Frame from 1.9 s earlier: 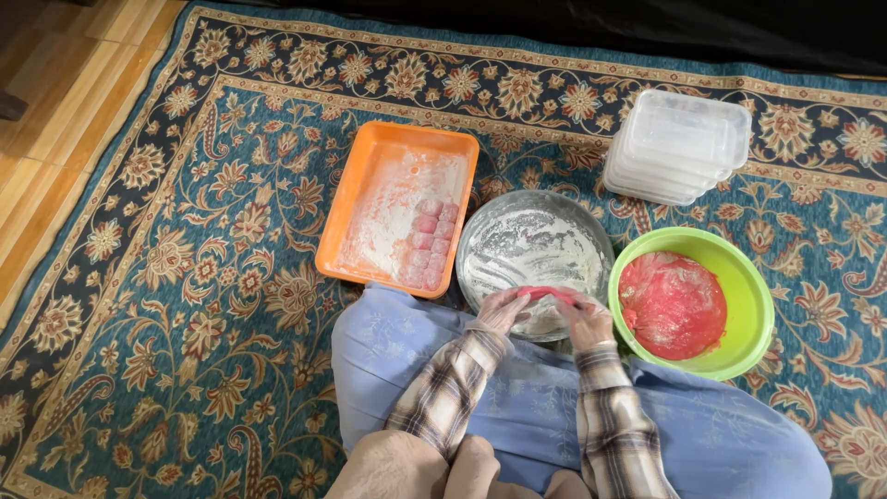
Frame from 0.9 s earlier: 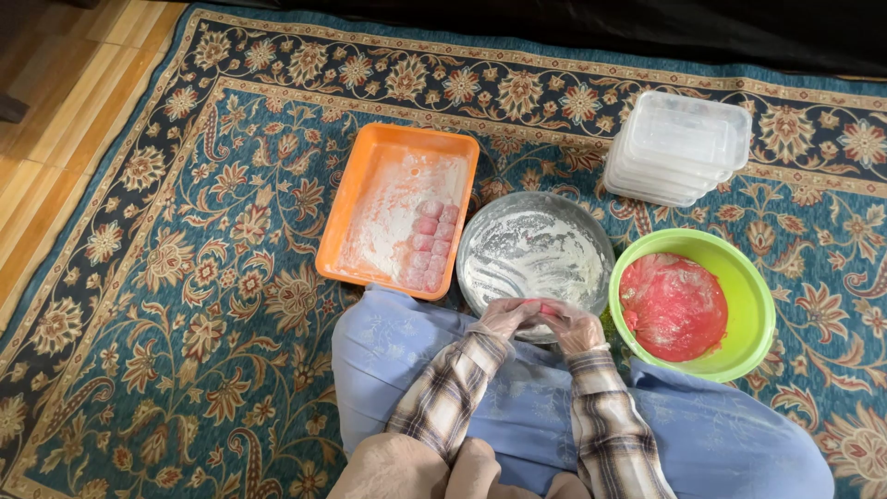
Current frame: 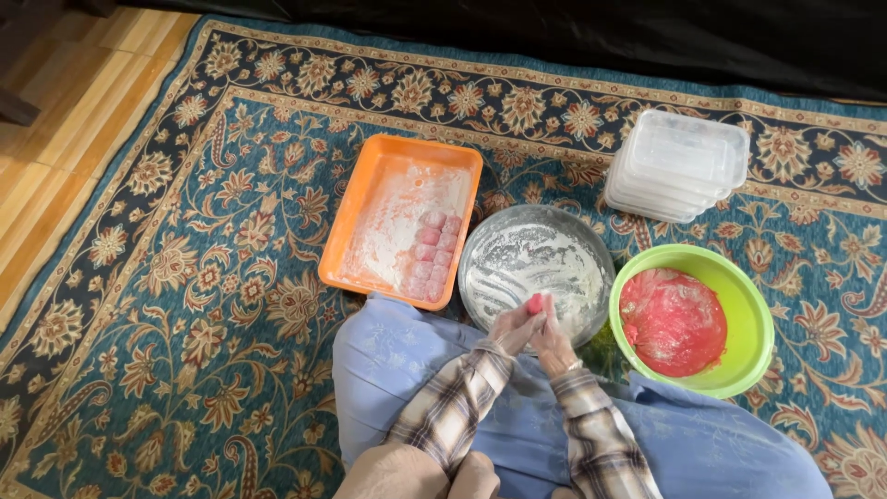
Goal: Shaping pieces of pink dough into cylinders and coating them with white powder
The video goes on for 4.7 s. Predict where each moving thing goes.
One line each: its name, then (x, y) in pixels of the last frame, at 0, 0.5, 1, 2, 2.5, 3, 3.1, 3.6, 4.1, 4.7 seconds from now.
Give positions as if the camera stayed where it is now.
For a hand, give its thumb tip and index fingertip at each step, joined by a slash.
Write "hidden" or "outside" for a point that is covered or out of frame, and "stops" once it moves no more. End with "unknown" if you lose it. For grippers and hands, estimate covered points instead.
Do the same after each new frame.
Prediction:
small piece of pink dough: (535, 304) (538, 311) (547, 313) (534, 300) (544, 316) (543, 314) (545, 311) (538, 303) (540, 315) (547, 319)
left hand: (549, 314)/(546, 300) (544, 306)/(546, 309) (543, 305)/(541, 305) (548, 311)/(545, 301) (535, 310)/(537, 309) (536, 306)/(536, 308) (532, 303)/(532, 305) (554, 312)/(549, 300) (537, 306)/(538, 311) (545, 316)/(545, 316)
right hand: (532, 326)/(545, 304) (529, 334)/(543, 294) (551, 314)/(556, 306) (535, 337)/(548, 294) (531, 323)/(545, 289) (561, 316)/(567, 309) (570, 313)/(576, 307) (537, 322)/(548, 304) (561, 332)/(569, 293) (554, 318)/(556, 309)

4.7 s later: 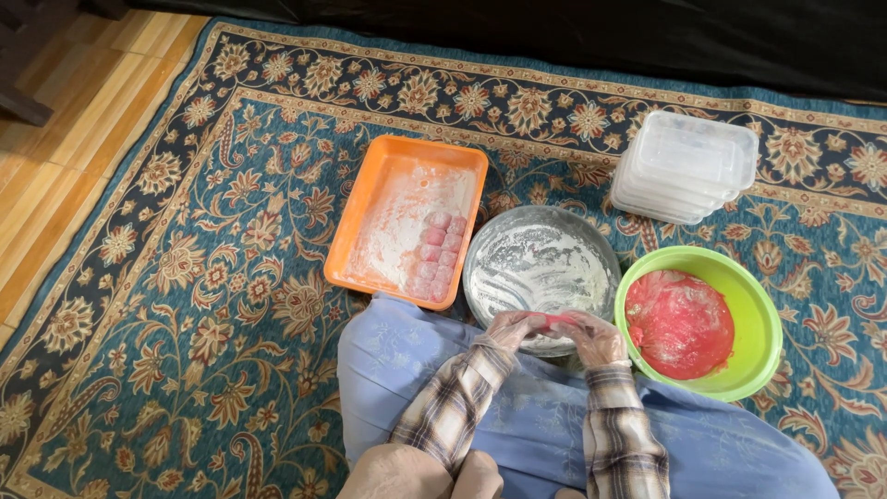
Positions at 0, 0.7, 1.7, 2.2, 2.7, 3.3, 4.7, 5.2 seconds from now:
small piece of pink dough: (552, 322) (540, 302) (555, 322) (553, 316) (544, 324) (546, 327) hidden (538, 332)
left hand: (549, 319)/(550, 318) (541, 310)/(538, 303) (549, 317)/(552, 317) (554, 314)/(551, 310) (547, 320)/(552, 316) (521, 314)/(560, 310) (522, 321)/(549, 297) (504, 307)/(540, 294)
right hand: (558, 320)/(561, 311) (579, 337)/(554, 324) (563, 327)/(565, 317) (552, 327)/(555, 315) (572, 330)/(572, 317) (552, 315)/(558, 294) (512, 364)/(516, 326) (535, 323)/(548, 287)

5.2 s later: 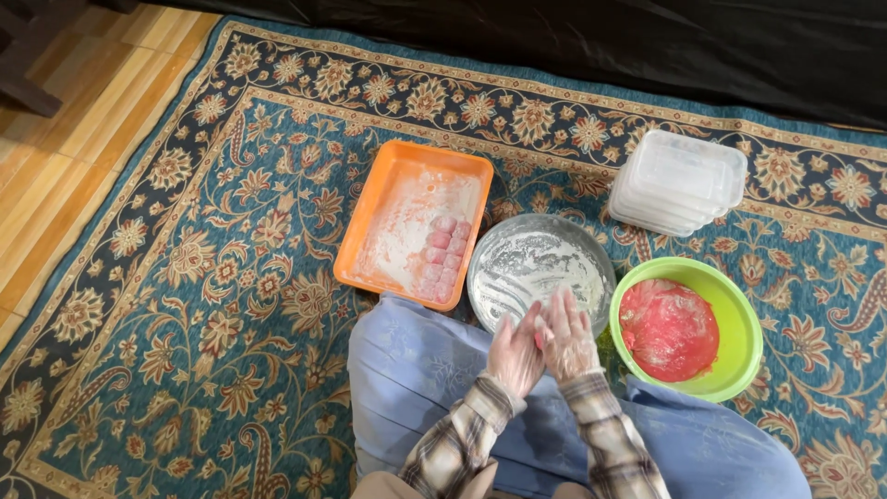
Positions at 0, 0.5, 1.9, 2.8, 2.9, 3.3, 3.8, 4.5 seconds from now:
small piece of pink dough: (539, 337) hidden hidden (519, 340) (519, 341) (527, 333) (545, 309) (540, 308)
left hand: (508, 313)/(543, 301) (535, 351)/(567, 333) (485, 328)/(522, 303) (499, 306)/(537, 297) (500, 309)/(534, 300) (496, 306)/(529, 301) (467, 279)/(483, 275) (474, 284)/(485, 277)
right hand: (536, 328)/(549, 295) (510, 321)/(525, 279) (522, 335)/(535, 302) (526, 373)/(518, 338) (540, 374)/(522, 345) (518, 337)/(516, 326) (545, 321)/(544, 305) (508, 338)/(526, 334)

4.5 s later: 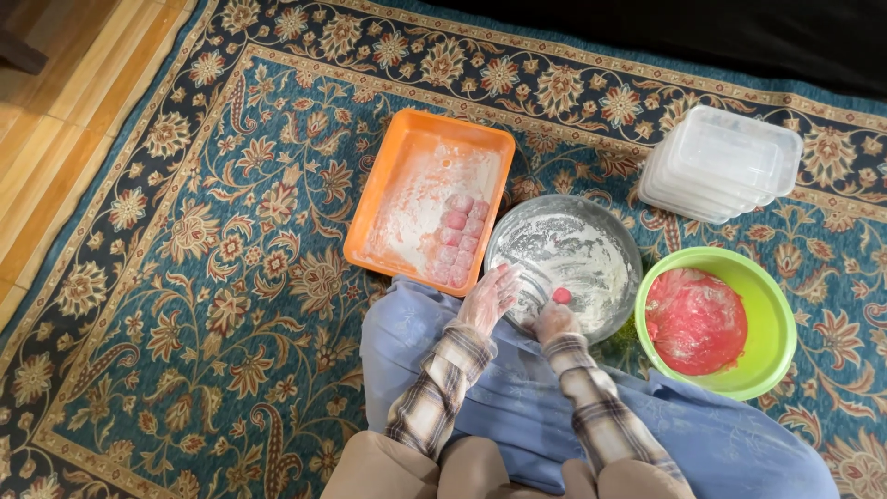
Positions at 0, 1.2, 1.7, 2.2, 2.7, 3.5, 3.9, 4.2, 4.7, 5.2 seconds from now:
small piece of pink dough: (561, 295) (545, 292) (544, 303) (560, 288) (541, 301) (564, 296) (565, 306) (561, 305) (547, 294) hidden
left hand: (495, 271)/(507, 263) (495, 270)/(505, 263) (498, 270)/(507, 263) (495, 270)/(506, 263) (496, 271)/(506, 263) (497, 272)/(507, 264) (499, 272)/(509, 264) (521, 286)/(521, 272) (567, 306)/(568, 299) (439, 247)/(434, 245)
right hand: (526, 325)/(544, 321) (540, 292)/(546, 288) (539, 302)/(544, 297) (556, 291)/(559, 292) (527, 304)/(537, 304) (572, 294)/(581, 293) (559, 305)/(566, 301) (585, 309)/(586, 304) (593, 316)/(595, 311) (594, 312)/(593, 311)

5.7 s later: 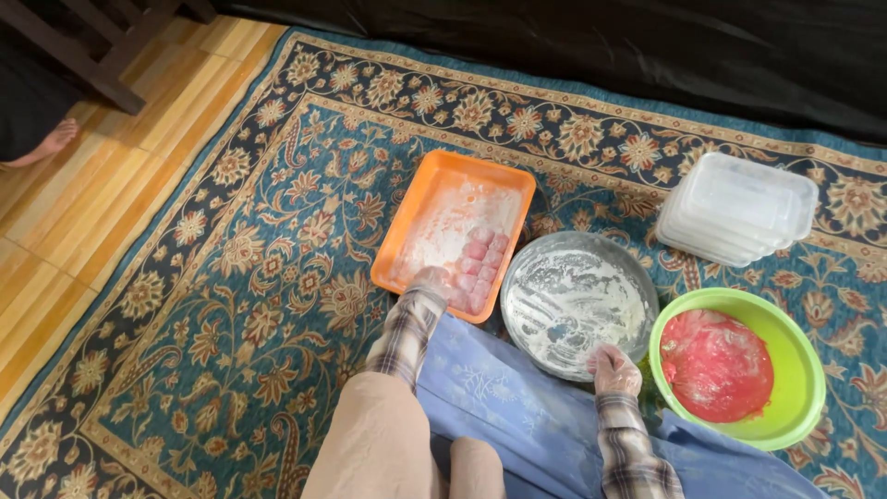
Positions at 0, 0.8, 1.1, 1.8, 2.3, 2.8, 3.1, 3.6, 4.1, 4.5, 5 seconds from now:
small piece of pink dough: hidden hidden hidden hidden hidden (699, 364) (698, 370) (690, 363) (696, 360) (700, 360) (724, 364)
left hand: (427, 277)/(423, 274) (443, 275)/(436, 269) (524, 298)/(523, 289) (646, 361)/(639, 363) (654, 361)/(649, 365) (686, 373)/(684, 317) (704, 383)/(700, 354) (678, 367)/(683, 350) (688, 362)/(694, 354) (687, 363)/(685, 351) (690, 374)/(680, 365)
right hand: (593, 354)/(592, 355) (662, 343)/(665, 331) (645, 358)/(648, 354) (635, 360)/(638, 356) (660, 365)/(654, 360) (685, 348)/(698, 359) (684, 356)/(702, 364) (672, 365)/(678, 348) (673, 368)/(686, 342) (686, 367)/(702, 344) (714, 357)/(730, 348)

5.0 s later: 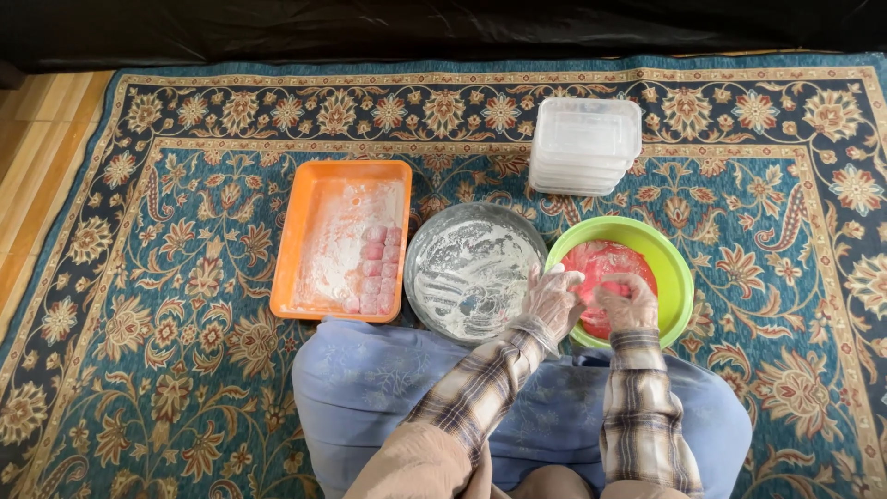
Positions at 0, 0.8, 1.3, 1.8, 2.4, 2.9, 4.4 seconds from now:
small piece of pink dough: (610, 291) (576, 296) (604, 304) (622, 292) (678, 291) (654, 301) (566, 303)
left hand: (586, 310)/(577, 304) (575, 298)/(572, 291) (568, 299)/(568, 262) (590, 307)/(594, 300) (586, 314)/(581, 286) (614, 301)/(608, 293) (567, 314)/(570, 294)
right hand: (598, 288)/(609, 275) (561, 303)/(567, 286) (588, 297)/(599, 293) (603, 285)/(618, 280) (655, 277)/(667, 281) (630, 285)/(643, 281) (580, 291)/(571, 281)

